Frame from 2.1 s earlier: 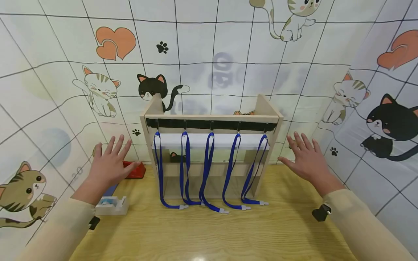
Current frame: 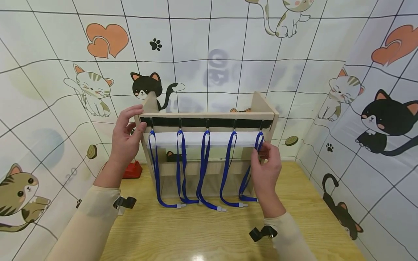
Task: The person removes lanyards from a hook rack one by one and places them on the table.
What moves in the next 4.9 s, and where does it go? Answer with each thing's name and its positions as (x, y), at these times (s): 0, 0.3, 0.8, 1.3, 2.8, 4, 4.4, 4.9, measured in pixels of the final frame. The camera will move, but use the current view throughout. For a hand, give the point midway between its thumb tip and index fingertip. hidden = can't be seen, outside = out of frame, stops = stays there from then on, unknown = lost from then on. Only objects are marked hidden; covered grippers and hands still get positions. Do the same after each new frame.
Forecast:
blue lanyard: (250, 170) (252, 172) (260, 168) (285, 164) (294, 144) (281, 171) (281, 177) (280, 179)
right hand: (261, 148) (262, 149) (269, 143) (295, 130) (306, 113) (289, 147) (287, 156) (284, 169)

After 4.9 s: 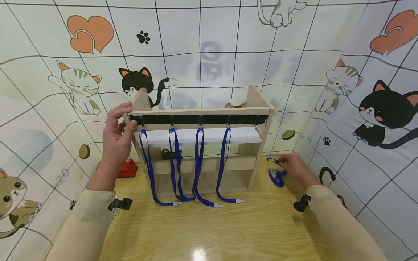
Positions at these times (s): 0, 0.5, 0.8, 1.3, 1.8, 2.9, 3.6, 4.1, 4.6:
right hand: (281, 164) (281, 170) (281, 170) (281, 170) (279, 163) (234, 154) (225, 158) (225, 161) (226, 163)

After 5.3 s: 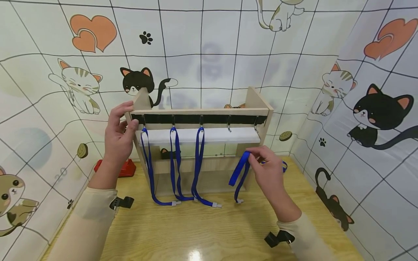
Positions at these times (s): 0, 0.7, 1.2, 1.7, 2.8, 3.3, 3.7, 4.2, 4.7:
blue lanyard: (242, 172) (288, 167) (307, 162) (306, 166) (300, 192) (298, 200) stops
right hand: (250, 153) (300, 143) (320, 141) (318, 146) (305, 179) (297, 187) (295, 187) (294, 182) (260, 164)

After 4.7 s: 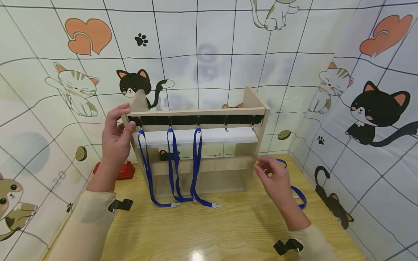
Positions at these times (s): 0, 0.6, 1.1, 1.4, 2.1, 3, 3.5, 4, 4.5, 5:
blue lanyard: (196, 170) (196, 170) (194, 168) (194, 168) (209, 180) (252, 172) (268, 175) (266, 179) (258, 189) (258, 199)
right hand: (258, 164) (201, 161) (193, 168) (195, 170) (210, 161) (260, 150) (276, 153) (273, 159) (268, 170) (270, 183)

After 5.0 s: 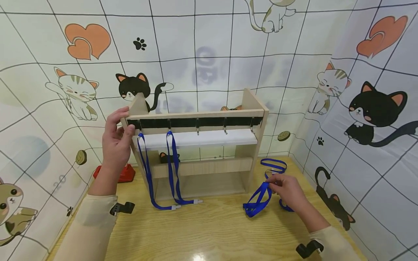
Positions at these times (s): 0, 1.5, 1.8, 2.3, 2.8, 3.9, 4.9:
blue lanyard: (258, 201) (255, 209) stops
blue lanyard: (174, 171) (174, 171) (174, 171) (174, 171) (170, 169) (179, 162) (214, 174)
right hand: (270, 184) (251, 176) (222, 172) (178, 165) (167, 167) (180, 163) (214, 155)

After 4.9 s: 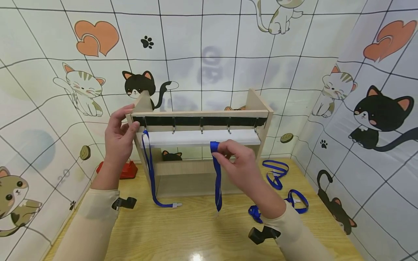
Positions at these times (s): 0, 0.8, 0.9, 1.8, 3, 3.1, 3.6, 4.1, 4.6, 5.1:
blue lanyard: (217, 173) (237, 178) (234, 180) (228, 199) (224, 205) (224, 205) (230, 203) stops
right hand: (217, 154) (236, 161) (234, 164) (235, 195) (234, 207) (234, 205) (227, 192) (175, 167) (150, 167) (149, 167)

